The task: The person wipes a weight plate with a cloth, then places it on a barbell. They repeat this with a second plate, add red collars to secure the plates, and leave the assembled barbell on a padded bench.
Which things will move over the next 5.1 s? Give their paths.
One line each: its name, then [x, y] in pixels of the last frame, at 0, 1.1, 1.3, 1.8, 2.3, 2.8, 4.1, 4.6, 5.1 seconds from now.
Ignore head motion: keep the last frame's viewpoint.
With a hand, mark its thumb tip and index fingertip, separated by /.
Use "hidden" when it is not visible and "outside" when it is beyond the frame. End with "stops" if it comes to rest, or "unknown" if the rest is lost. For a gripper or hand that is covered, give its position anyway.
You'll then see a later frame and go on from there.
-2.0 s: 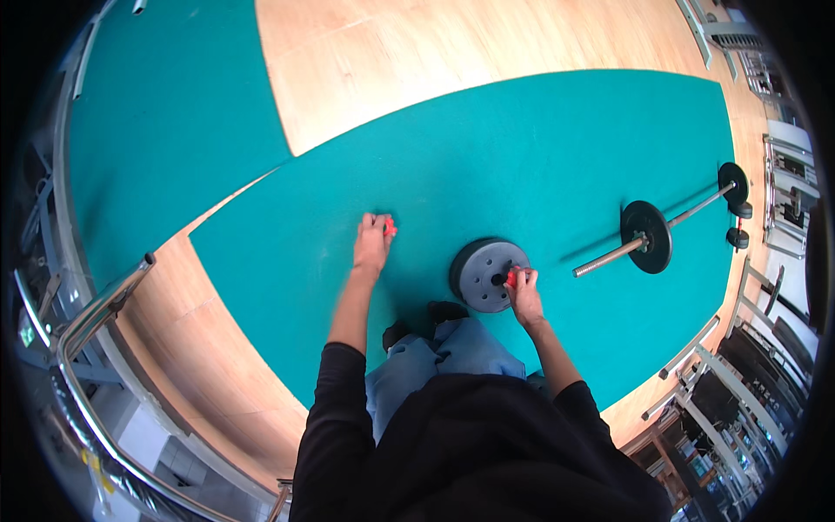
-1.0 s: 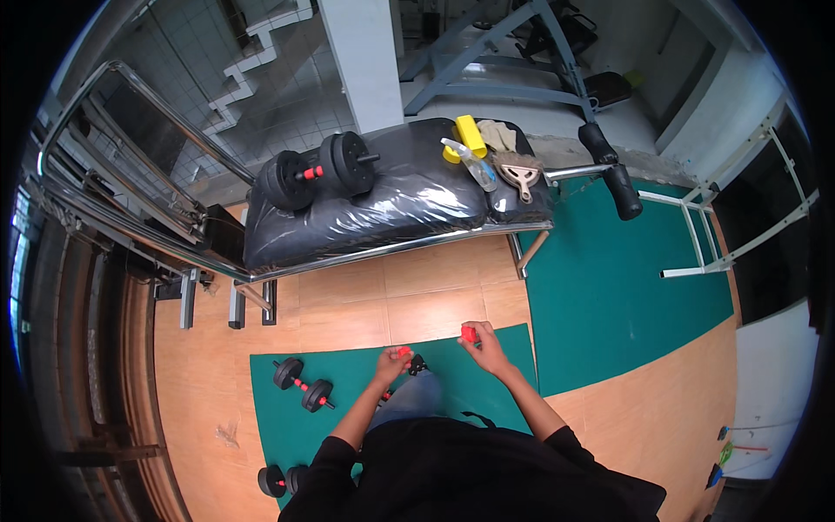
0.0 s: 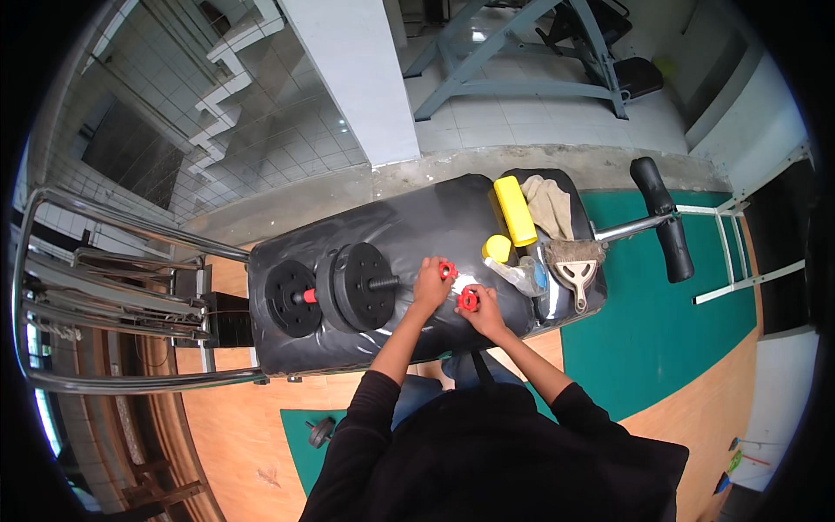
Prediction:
red star-shaped collar: [446, 270] [436, 235] stops
red star-shaped collar: [467, 300] [449, 295] [439, 296] [433, 260] [457, 220] [464, 178] [503, 213] [463, 230] [427, 247]
beige cloth: [548, 206] [546, 198] [546, 199] [570, 183] [503, 186] [499, 178] [533, 216] [523, 210] [563, 197]
left hand: [451, 279]/[443, 261] [451, 289]/[452, 286] [428, 289]/[441, 285] [429, 264]/[423, 242] [449, 218]/[450, 199] [456, 177]/[464, 165] [500, 207]/[506, 202] [503, 206]/[513, 203] [416, 238]/[430, 237]
right hand: [456, 310]/[468, 288] [552, 207]/[565, 197] [534, 198]/[554, 190] [572, 177]/[578, 160] [523, 214]/[492, 186] [524, 205]/[497, 184] [545, 228]/[533, 195] [533, 237]/[512, 209] [569, 195]/[572, 173]

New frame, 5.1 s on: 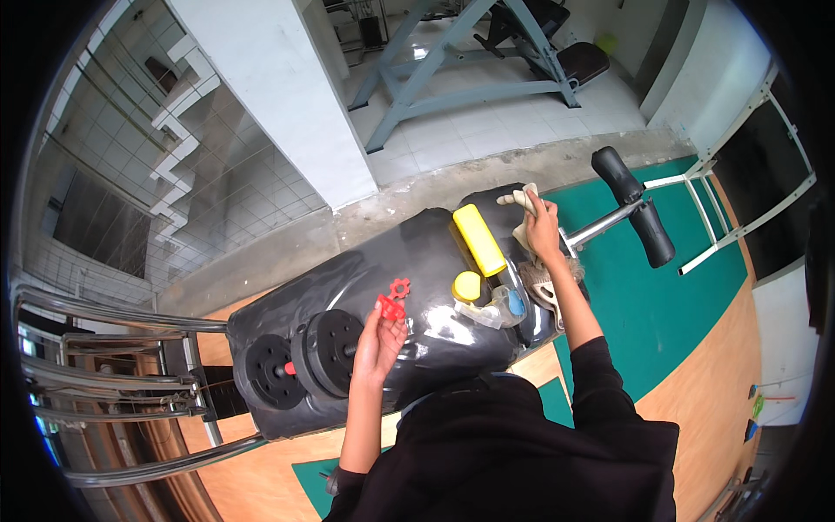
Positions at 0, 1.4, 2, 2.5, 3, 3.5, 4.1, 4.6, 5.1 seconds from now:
red star-shaped collar: [390, 309] [406, 341] [392, 335] [405, 332] [405, 327] [384, 332] [394, 338] [393, 340] [387, 343]
beige cloth: [524, 219] [512, 237] stops
left hand: [377, 303]/[392, 297] [343, 371]/[330, 367] [317, 355]/[286, 338] [262, 363]/[247, 359] [267, 363]/[249, 360] [262, 364]/[245, 362] [258, 362]/[242, 362] [259, 362]/[242, 362] [268, 362]/[247, 362]
right hand: [530, 214]/[530, 190] [403, 351]/[399, 327] [391, 344]/[389, 327] [401, 344]/[395, 320] [424, 332]/[425, 313] [401, 343]/[382, 325] [400, 347]/[399, 331] [402, 314]/[408, 353] [389, 340]/[391, 317]

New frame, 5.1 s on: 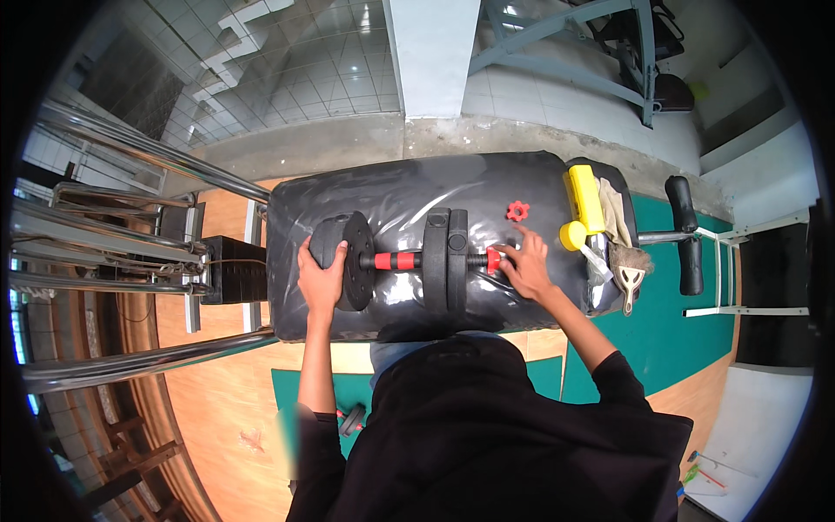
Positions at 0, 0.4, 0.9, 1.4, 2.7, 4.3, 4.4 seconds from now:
red star-shaped collar: [494, 261] [488, 261] [477, 261] [476, 261] [479, 265] [487, 266] [487, 266]
right hand: [497, 258]/[499, 237] [497, 287]/[500, 247] [493, 265]/[495, 233] [481, 275]/[478, 251] [478, 283]/[479, 247] [506, 223]/[506, 197] [509, 221]/[508, 199]

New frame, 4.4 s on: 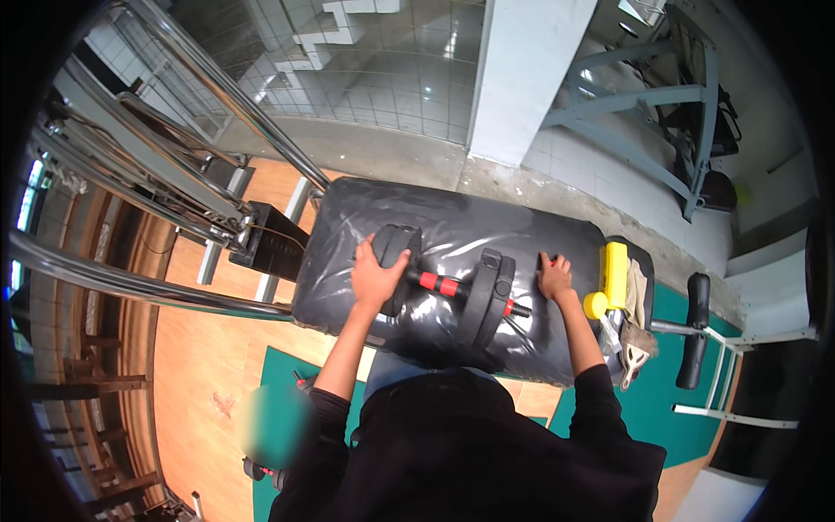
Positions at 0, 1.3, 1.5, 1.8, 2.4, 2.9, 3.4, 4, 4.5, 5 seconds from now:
red star-shaped collar: [553, 264] [348, 257] [358, 256] [356, 255] [362, 257] [348, 250] [352, 251] [349, 253] [353, 253] [345, 252]
left hand: [407, 252]/[370, 234] [354, 249]/[367, 255] [367, 252]/[375, 254] [364, 269]/[371, 250] [374, 246]/[375, 269] [359, 284]/[362, 254] [367, 278]/[374, 248] [366, 278]/[368, 251] [361, 279]/[361, 248] [356, 274]/[360, 249]
right hand: [539, 272]/[544, 252] [380, 257]/[381, 252] stops

